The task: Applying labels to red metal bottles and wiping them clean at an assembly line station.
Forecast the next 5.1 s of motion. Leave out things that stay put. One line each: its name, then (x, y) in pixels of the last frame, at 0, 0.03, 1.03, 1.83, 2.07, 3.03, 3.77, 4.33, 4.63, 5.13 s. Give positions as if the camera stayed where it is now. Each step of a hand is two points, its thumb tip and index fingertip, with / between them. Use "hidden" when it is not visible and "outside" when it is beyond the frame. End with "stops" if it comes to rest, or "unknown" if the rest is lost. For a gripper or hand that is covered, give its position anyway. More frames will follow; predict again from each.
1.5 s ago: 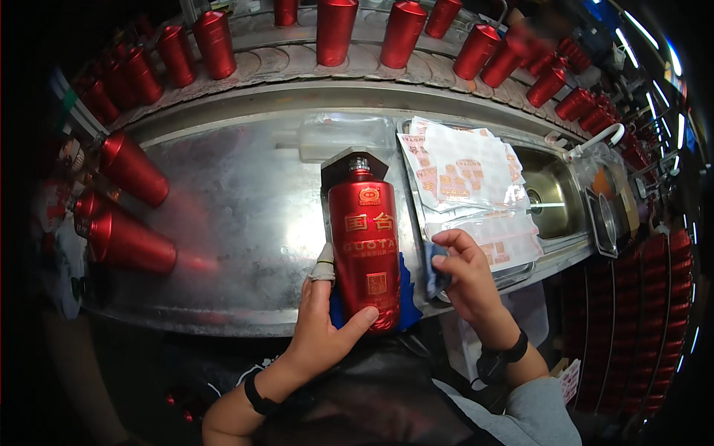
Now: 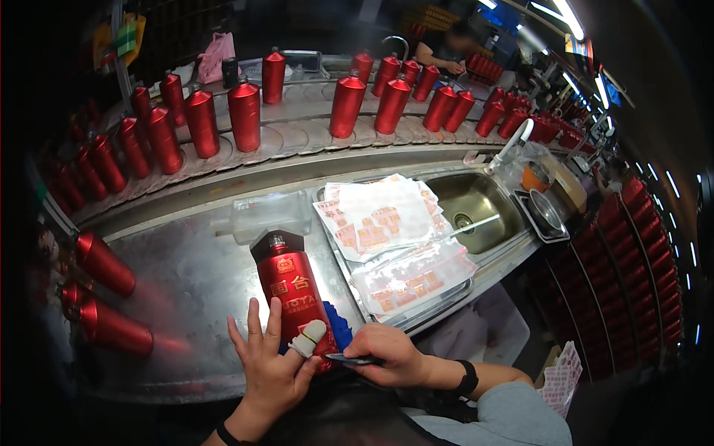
red metal bottle with gold lettering: (292, 295) (292, 296) (291, 301) (296, 307) (291, 305) (292, 302) (296, 298) (291, 306) (295, 305) (286, 310)
small blue cloth-covered scraper: (351, 359) (351, 359) (356, 342) (337, 354) (313, 346) (364, 337) (358, 325) (310, 348) (341, 325) (361, 329)
left hand: (316, 358)/(312, 333) (317, 359)/(314, 335) (316, 355)/(312, 330) (297, 381)/(292, 357) (291, 380)/(287, 353) (319, 374)/(314, 354) (314, 355)/(311, 332) (290, 384)/(284, 365) (285, 376)/(280, 354) (235, 296)/(241, 281)
right hand: (354, 364)/(349, 352) (355, 366)/(351, 353) (351, 342)/(358, 326) (346, 357)/(340, 345) (331, 370)/(312, 360) (358, 334)/(365, 322) (352, 322)/(359, 312) (320, 364)/(311, 357) (335, 322)/(341, 307) (364, 317)/(358, 309)

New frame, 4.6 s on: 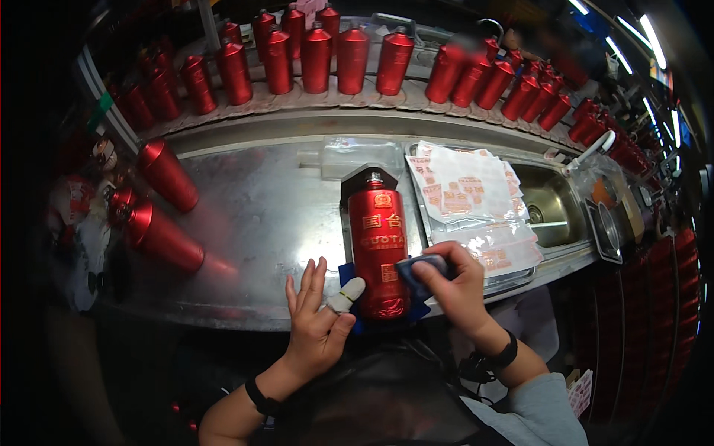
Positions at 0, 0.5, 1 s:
small blue cloth-covered scraper: (421, 273) (433, 284) hidden
left hand: (351, 314)/(350, 292) (325, 222)/(331, 211) (369, 176)/(381, 188)
right hand: (417, 269)/(425, 256) (439, 273)/(435, 264) (389, 309)/(405, 260)

